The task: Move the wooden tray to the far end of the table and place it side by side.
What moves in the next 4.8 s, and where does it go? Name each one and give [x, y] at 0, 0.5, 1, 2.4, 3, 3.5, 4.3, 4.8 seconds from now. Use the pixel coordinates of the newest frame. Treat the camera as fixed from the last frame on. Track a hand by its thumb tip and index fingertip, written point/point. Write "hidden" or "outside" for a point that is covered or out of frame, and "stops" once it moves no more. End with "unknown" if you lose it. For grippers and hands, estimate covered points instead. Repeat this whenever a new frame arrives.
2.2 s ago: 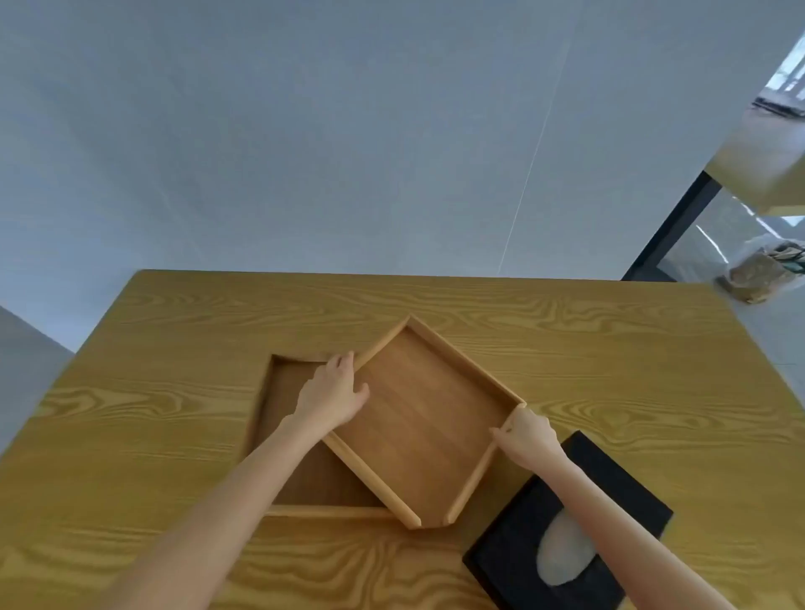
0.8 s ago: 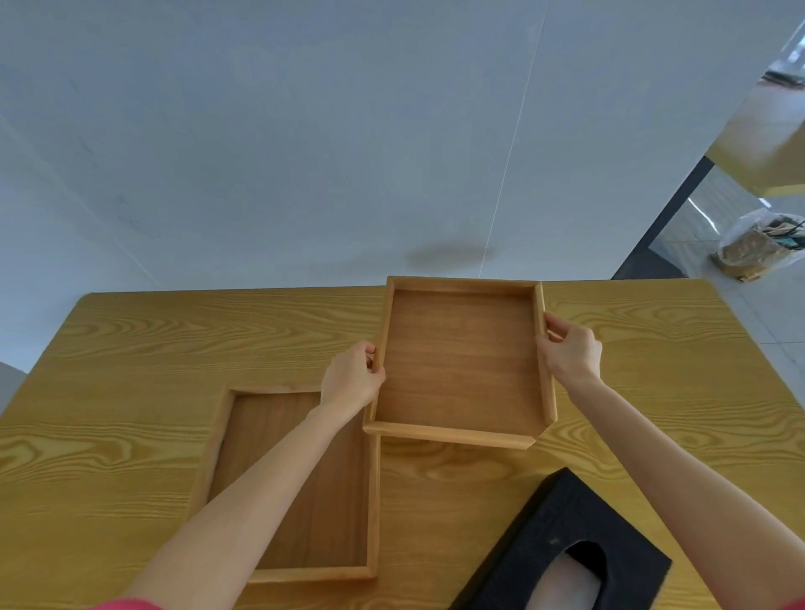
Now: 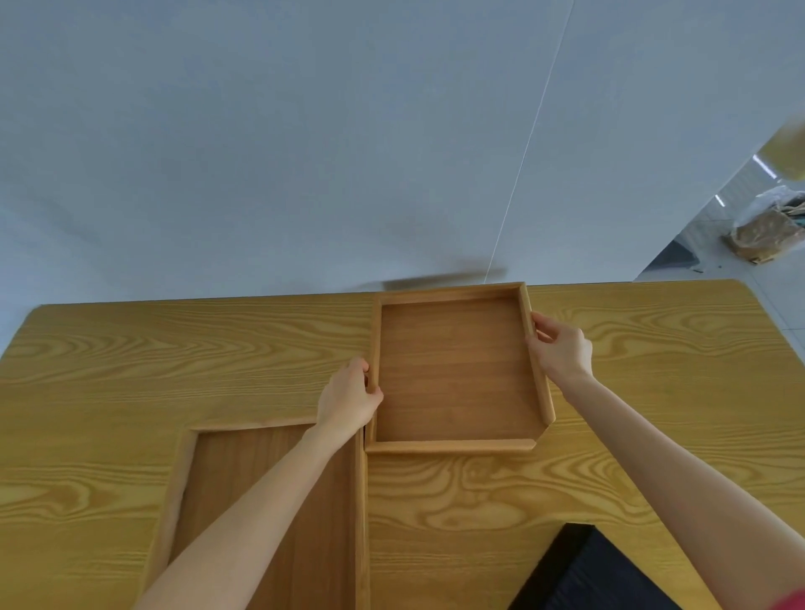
square wooden tray: [457, 369] [427, 376] [425, 375] [421, 357] stops
square wooden tray: [267, 522] [267, 522] [267, 522] [267, 522] [245, 529] [249, 527] [250, 409] [268, 367]
left hand: [377, 381]/[366, 362] [349, 388]/[338, 367] [407, 453]/[406, 412] [334, 531]/[334, 472] outside outside [180, 499]/[193, 480] [213, 443]/[224, 425]
right hand: [532, 334]/[536, 312] [501, 347]/[503, 323] [444, 457]/[441, 406] [381, 530]/[367, 473] outside outside [300, 524]/[278, 506] [323, 482]/[298, 456]

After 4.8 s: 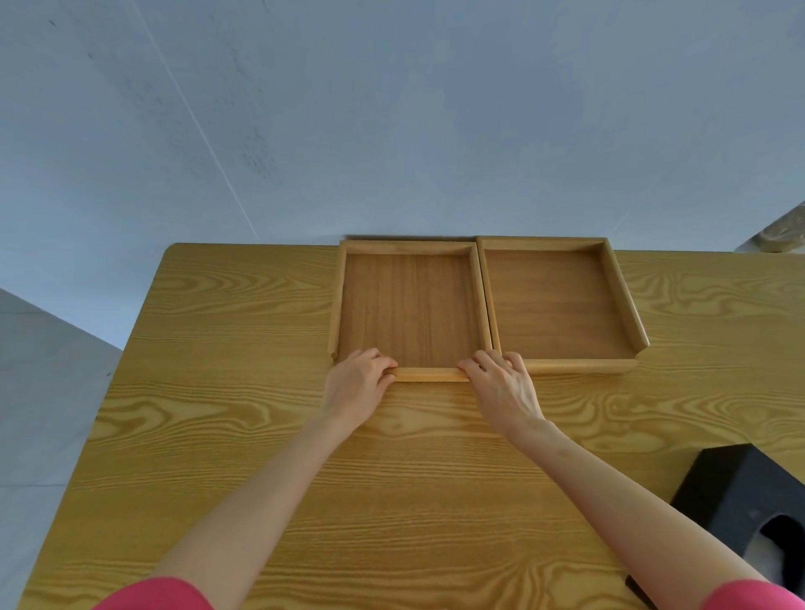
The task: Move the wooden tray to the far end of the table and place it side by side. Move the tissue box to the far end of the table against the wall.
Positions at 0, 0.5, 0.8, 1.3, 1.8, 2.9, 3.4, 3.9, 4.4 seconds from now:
black tissue box: [758, 547] [758, 547] [758, 547] [758, 547] [758, 547] [639, 526] [504, 505] [487, 501] [486, 492]
left hand: [396, 367]/[396, 354] [399, 359]/[402, 340] [415, 368]/[413, 338] [478, 449]/[459, 386] [650, 509]/[615, 435] [627, 515]/[623, 446] [488, 483]/[508, 429] [458, 481]/[444, 417] [434, 522]/[393, 486]
right hand: [484, 408]/[464, 384] [479, 385]/[463, 365] [470, 393]/[469, 349] [537, 463]/[554, 393] [717, 492]/[717, 426] [700, 499]/[701, 435] [558, 491]/[579, 441] [555, 487]/[579, 442] [573, 499]/[566, 478]

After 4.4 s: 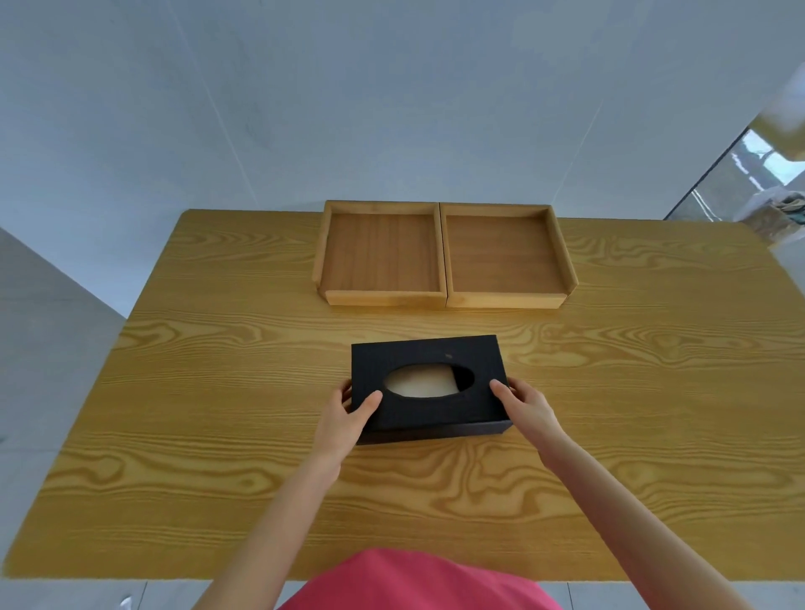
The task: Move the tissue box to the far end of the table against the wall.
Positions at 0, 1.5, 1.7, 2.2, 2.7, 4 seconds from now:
black tissue box: [429, 384] [232, 287] [221, 276] [218, 269] [218, 267] [214, 211]
left hand: [381, 391]/[354, 376] [175, 280]/[175, 277] [169, 270]/[169, 266] [170, 264]/[155, 252] [198, 281]/[190, 272] [203, 234]/[190, 214]
right hand: [493, 379]/[495, 374] [284, 279]/[291, 277] [273, 268]/[279, 269] [264, 269]/[279, 254] [263, 302]/[255, 264] [253, 239]/[246, 208]

